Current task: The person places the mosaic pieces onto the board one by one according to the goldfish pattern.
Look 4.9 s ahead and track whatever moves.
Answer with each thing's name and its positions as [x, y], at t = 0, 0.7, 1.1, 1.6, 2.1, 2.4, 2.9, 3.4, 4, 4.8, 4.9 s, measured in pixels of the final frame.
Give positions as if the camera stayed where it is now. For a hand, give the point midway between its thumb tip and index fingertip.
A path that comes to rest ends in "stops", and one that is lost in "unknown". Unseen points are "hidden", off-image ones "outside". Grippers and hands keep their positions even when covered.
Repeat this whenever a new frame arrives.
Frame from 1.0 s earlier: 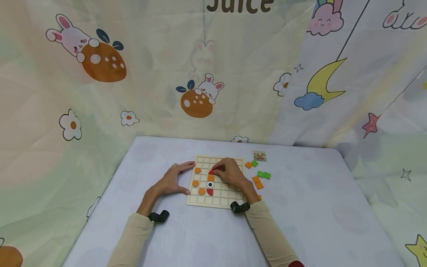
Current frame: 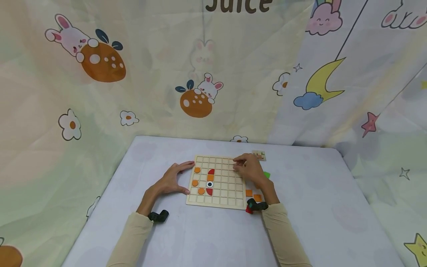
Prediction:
orange square mosaic piece: [248, 165] [248, 165] [248, 165] [248, 166] [249, 165] [247, 168] [243, 171] [241, 173] [239, 176] [230, 182] [228, 184]
right hand: [235, 165] [248, 164] [249, 166] [250, 167] [251, 166] [248, 169] [244, 173] [242, 176] [240, 179] [229, 186] [228, 187]

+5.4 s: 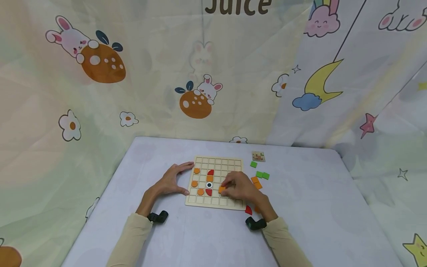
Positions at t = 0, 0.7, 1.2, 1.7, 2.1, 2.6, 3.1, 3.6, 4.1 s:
right hand: [222, 192] [218, 196] [218, 196] [218, 195] [217, 195] [217, 195] [226, 188] [242, 183] [256, 185]

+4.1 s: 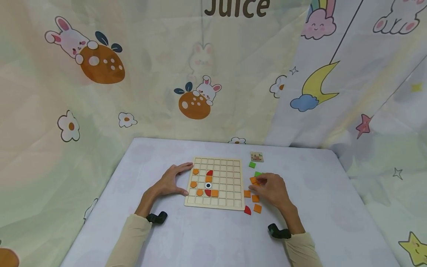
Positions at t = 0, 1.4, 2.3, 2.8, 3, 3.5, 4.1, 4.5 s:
orange square mosaic piece: [256, 186] [257, 186] [251, 185] [245, 185] [244, 185] [237, 186] [232, 187] [226, 186]
right hand: [255, 186] [259, 189] [252, 188] [247, 188] [245, 188] [239, 189] [232, 190] [227, 189]

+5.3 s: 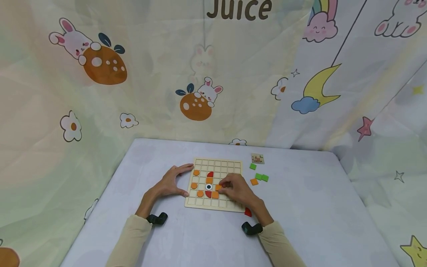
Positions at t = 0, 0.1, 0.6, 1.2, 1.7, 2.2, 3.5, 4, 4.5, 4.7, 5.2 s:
orange square mosaic piece: [254, 182] [254, 182] [254, 182] [254, 182] [254, 182] [254, 182] [252, 182] [249, 180] [242, 182] [239, 183] [232, 183]
right hand: [219, 190] [219, 190] [219, 190] [218, 189] [222, 186] [244, 180] [253, 184] [250, 183] [243, 183] [240, 184] [233, 185]

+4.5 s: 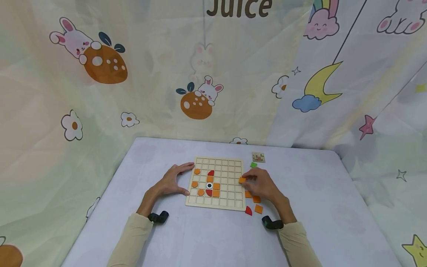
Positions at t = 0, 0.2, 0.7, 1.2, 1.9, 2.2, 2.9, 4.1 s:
orange square mosaic piece: [242, 180] [239, 182] [233, 182] [228, 181] [220, 179] stops
right hand: [244, 182] [241, 183] [234, 184] [228, 183] [221, 181] [221, 181] [219, 180] [232, 181]

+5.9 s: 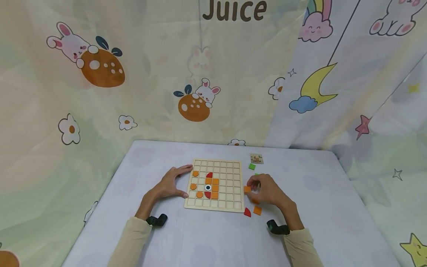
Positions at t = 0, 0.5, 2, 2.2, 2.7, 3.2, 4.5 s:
orange square mosaic piece: [247, 190] [243, 189] [225, 196] stops
right hand: [249, 193] [245, 192] [226, 200] [226, 199] [226, 198] [226, 198] [258, 215]

